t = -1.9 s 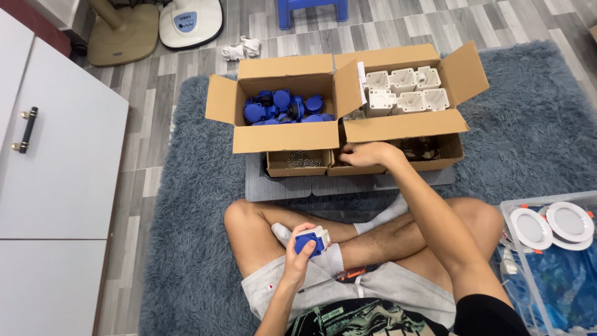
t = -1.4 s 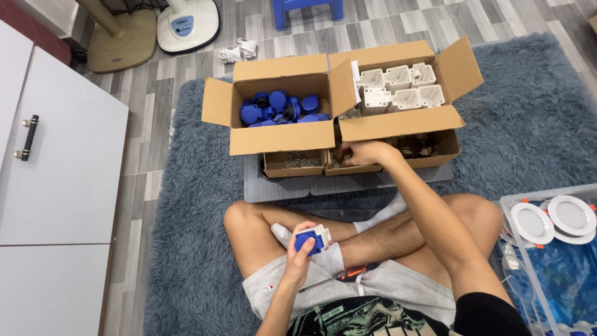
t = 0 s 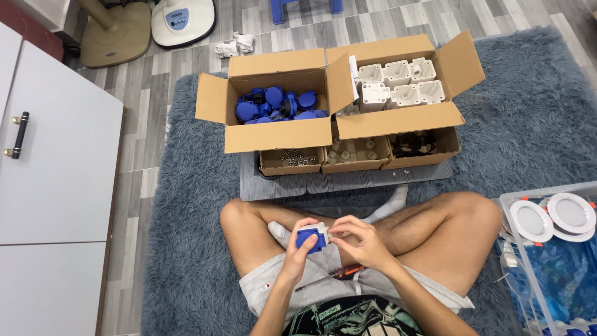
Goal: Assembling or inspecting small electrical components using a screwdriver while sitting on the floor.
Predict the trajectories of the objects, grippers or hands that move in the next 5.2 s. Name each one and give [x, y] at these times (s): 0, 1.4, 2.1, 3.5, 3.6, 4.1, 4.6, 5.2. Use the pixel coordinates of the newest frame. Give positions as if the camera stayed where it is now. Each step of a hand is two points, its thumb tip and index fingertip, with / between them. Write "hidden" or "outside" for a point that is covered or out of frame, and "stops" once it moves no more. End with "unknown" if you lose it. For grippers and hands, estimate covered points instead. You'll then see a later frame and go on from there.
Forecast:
blue and white electrical socket: [312, 237] [332, 221] [323, 186] stops
orange-handled screwdriver: [338, 273] [338, 273] [331, 276] [319, 242] [315, 241] [314, 213] [307, 160] [314, 156]
left hand: [314, 238]/[314, 223] [346, 231]/[335, 206] [332, 195]/[319, 175] [303, 231]/[303, 223] [289, 225]/[287, 220] [290, 234]/[282, 226] [302, 238]/[299, 230] [306, 228]/[305, 221]
right hand: [335, 241]/[330, 232] [350, 216]/[339, 230] [335, 279]/[330, 278] [324, 251]/[317, 239] [332, 253]/[323, 232] [345, 208]/[352, 188] [336, 161]/[349, 145] [333, 157]/[342, 142]

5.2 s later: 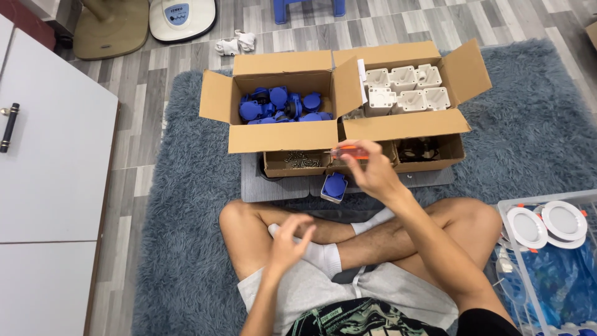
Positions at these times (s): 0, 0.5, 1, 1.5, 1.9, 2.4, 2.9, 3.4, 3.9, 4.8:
orange-handled screwdriver: [336, 153] [374, 153] [386, 151] [385, 154] [386, 154] [396, 156] [407, 156] [372, 154] [353, 154] [350, 157]
small metal screw: hidden [301, 154] [306, 150] [304, 153] [308, 156] [317, 171] [355, 183] hidden hidden hidden
left hand: [312, 227]/[312, 219] [310, 159]/[305, 146] [301, 151]/[306, 148] [300, 156]/[302, 150] [306, 158]/[309, 153] [317, 174]/[321, 169] [350, 202]/[345, 175] [345, 197]/[335, 176] stops
right hand: [345, 155]/[354, 141] [392, 149]/[408, 137] [401, 146]/[417, 135] [401, 147]/[417, 136] [404, 148]/[418, 137] [419, 146]/[434, 125] [409, 141]/[429, 107] [377, 142]/[385, 111] [348, 150]/[346, 118] [339, 151]/[337, 117]

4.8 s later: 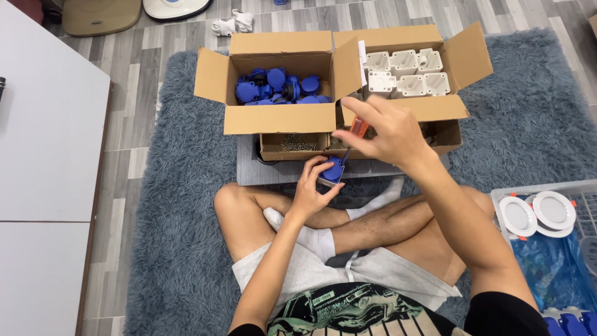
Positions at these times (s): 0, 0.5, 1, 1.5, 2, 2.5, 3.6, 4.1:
right hand: [340, 134]/[339, 98] [343, 134]/[337, 103] [355, 143]/[336, 104] [359, 139]/[335, 102] [337, 130]/[334, 96] [343, 137]/[336, 103] [352, 141]/[335, 111] [350, 142]/[357, 112]

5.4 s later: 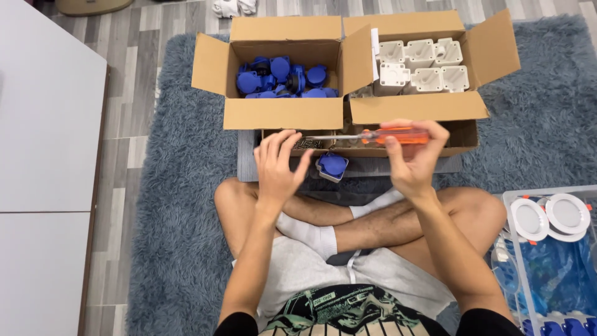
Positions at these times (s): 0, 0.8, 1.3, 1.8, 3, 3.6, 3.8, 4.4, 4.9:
orange-handled screwdriver: [369, 137] [387, 135] [389, 137] [391, 141] [371, 133] [354, 132] [347, 138] [346, 139] [342, 141]
small metal screw: [304, 139] [304, 136] [309, 140] [314, 149] hidden hidden hidden hidden hidden
left hand: [313, 149]/[301, 133] [301, 139]/[304, 135] [309, 143]/[311, 137] [313, 152]/[315, 146] [342, 181]/[333, 162] [341, 181]/[329, 164] stops
right hand: [387, 136]/[411, 124] [414, 133]/[442, 121] [416, 134]/[444, 122] [419, 139]/[445, 123] [376, 127]/[388, 91] [341, 128]/[348, 93] [340, 139]/[334, 106] [333, 128]/[335, 98] [340, 142]/[330, 107]

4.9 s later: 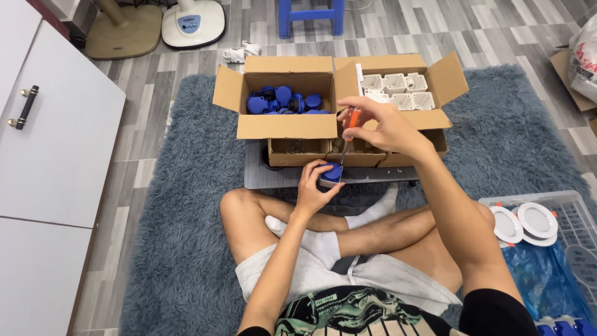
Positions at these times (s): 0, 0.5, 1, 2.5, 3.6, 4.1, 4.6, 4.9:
right hand: [346, 131]/[338, 100] [347, 128]/[339, 99] [337, 127]/[339, 98] [335, 127]/[335, 106] [353, 134]/[337, 105] [342, 132]/[335, 103] [333, 122]/[334, 99] [349, 130]/[334, 101]

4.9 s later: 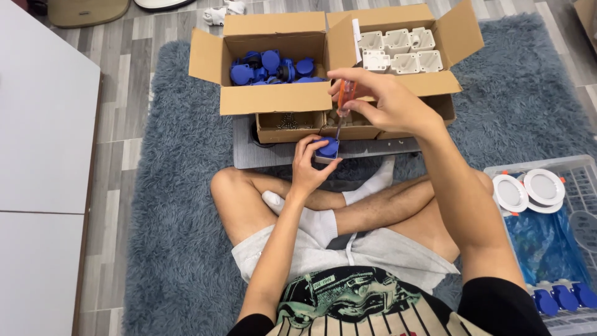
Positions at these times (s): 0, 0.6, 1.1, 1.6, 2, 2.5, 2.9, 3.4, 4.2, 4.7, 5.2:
orange-handled screwdriver: [343, 106] [345, 111] [343, 108] [349, 102] [331, 111] [360, 114] [379, 151] [393, 173] [401, 175] stops
small metal screw: hidden hidden hidden hidden hidden [302, 114] [309, 150] [320, 169] [331, 167] stops
left hand: [340, 159]/[327, 143] [340, 159]/[327, 143] [340, 159]/[327, 142] [339, 158]/[327, 141] [335, 155]/[325, 140] [321, 144]/[307, 129] [308, 155]/[309, 143] [307, 160]/[311, 157] [317, 137]/[320, 138] [330, 165]/[332, 162] [327, 169]/[328, 164]
right hand: [346, 105]/[328, 73] [345, 108]/[332, 69] [334, 100]/[339, 67] [356, 99]/[379, 73] [332, 114]/[346, 95] [374, 114]/[397, 99] [405, 153]/[430, 141] [422, 175]/[441, 166] [433, 177]/[449, 168] stops

